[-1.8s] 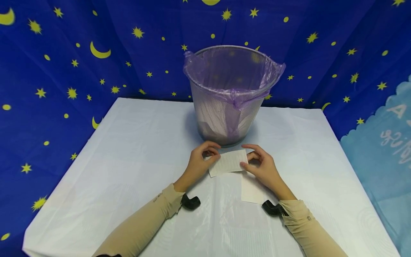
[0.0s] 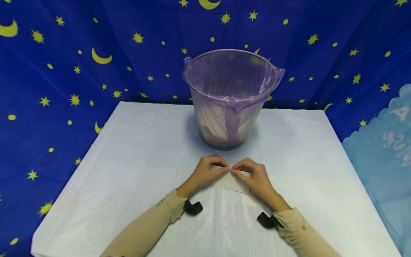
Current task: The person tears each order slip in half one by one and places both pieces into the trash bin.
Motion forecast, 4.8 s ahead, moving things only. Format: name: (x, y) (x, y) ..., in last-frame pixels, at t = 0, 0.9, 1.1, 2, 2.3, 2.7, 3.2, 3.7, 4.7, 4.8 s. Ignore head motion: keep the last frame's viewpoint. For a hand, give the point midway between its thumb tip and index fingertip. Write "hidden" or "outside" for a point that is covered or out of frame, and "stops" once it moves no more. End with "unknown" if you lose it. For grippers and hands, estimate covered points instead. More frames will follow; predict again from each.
lined white order slip: (231, 181) (230, 183) (230, 180) (233, 169) (236, 163) (236, 147) (238, 129) (243, 107) (245, 65) (245, 63)
left hand: (228, 169) (228, 170) (228, 168) (231, 158) (233, 150) (233, 134) (236, 113) (242, 88) (242, 43) (241, 41)
right hand: (231, 171) (230, 171) (229, 170) (233, 159) (236, 152) (238, 135) (241, 113) (247, 87) (248, 43) (247, 41)

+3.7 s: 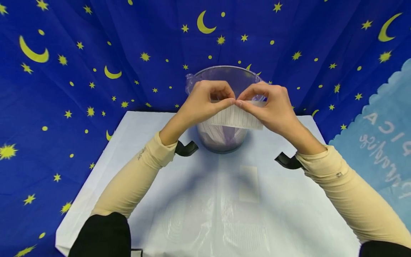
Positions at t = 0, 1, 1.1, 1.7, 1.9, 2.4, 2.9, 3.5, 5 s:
lined white order slip: (234, 116) (235, 84) (235, 82) (233, 73) (233, 72) (231, 73) (229, 72) (228, 72) (248, 66)
left hand: (233, 102) (232, 67) (231, 66) (230, 58) (230, 56) (229, 57) (227, 56) (226, 58) (222, 66)
right hand: (237, 101) (237, 68) (236, 66) (233, 58) (233, 57) (231, 57) (231, 56) (232, 56) (243, 44)

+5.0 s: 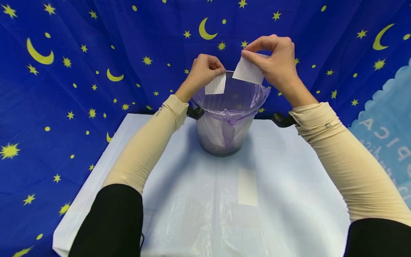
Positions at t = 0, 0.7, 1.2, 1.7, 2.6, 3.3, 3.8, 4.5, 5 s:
left hand: (222, 70) (214, 65) (210, 69) (193, 70) (180, 81) (181, 100) (185, 115) (187, 135) (188, 144)
right hand: (243, 50) (248, 60) (251, 63) (264, 67) (277, 81) (272, 107) (272, 122) (264, 141) (262, 148)

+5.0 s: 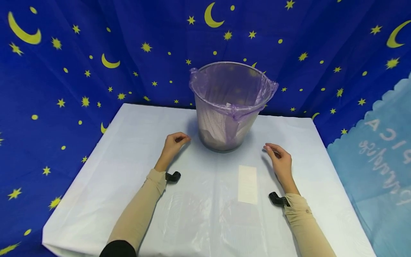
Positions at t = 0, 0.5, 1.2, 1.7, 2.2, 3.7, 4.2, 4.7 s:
left hand: (188, 139) (188, 140) (189, 141) (188, 141) (190, 141) (191, 143) (197, 146) (208, 154)
right hand: (266, 146) (263, 149) (262, 150) (261, 150) (261, 150) (256, 153) (252, 155) (245, 160)

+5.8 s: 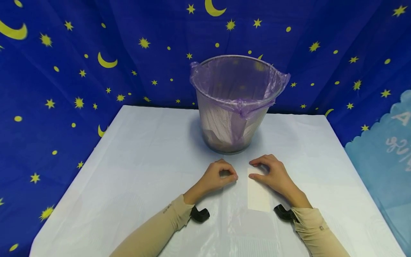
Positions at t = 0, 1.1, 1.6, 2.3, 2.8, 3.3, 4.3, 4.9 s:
plain off-white order slip: (259, 190) (252, 189) (245, 181) (237, 175) (233, 173) (235, 175) (236, 182) (235, 183)
left hand: (235, 178) (236, 177) (236, 179) (231, 167) (227, 163) (230, 165) (234, 172) (234, 173)
right hand: (249, 170) (248, 168) (250, 161) (249, 161) (248, 167) (241, 170) (237, 174) (236, 174)

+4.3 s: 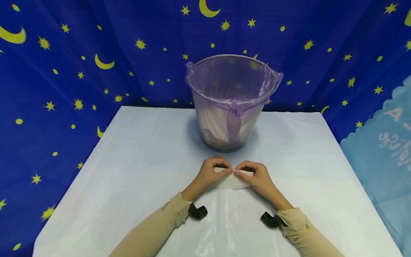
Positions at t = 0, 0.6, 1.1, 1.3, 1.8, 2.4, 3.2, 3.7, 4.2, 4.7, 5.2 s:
plain off-white order slip: (232, 180) (232, 181) (231, 176) (232, 174) (234, 164) (239, 147) (243, 120) (245, 101) (244, 80) (243, 66) (239, 64)
left hand: (231, 170) (231, 170) (230, 166) (231, 164) (234, 154) (239, 134) (243, 105) (246, 83) (244, 59) (243, 43) (238, 43)
right hand: (234, 172) (233, 171) (232, 168) (232, 165) (236, 156) (242, 135) (247, 105) (249, 84) (248, 60) (247, 46) (242, 44)

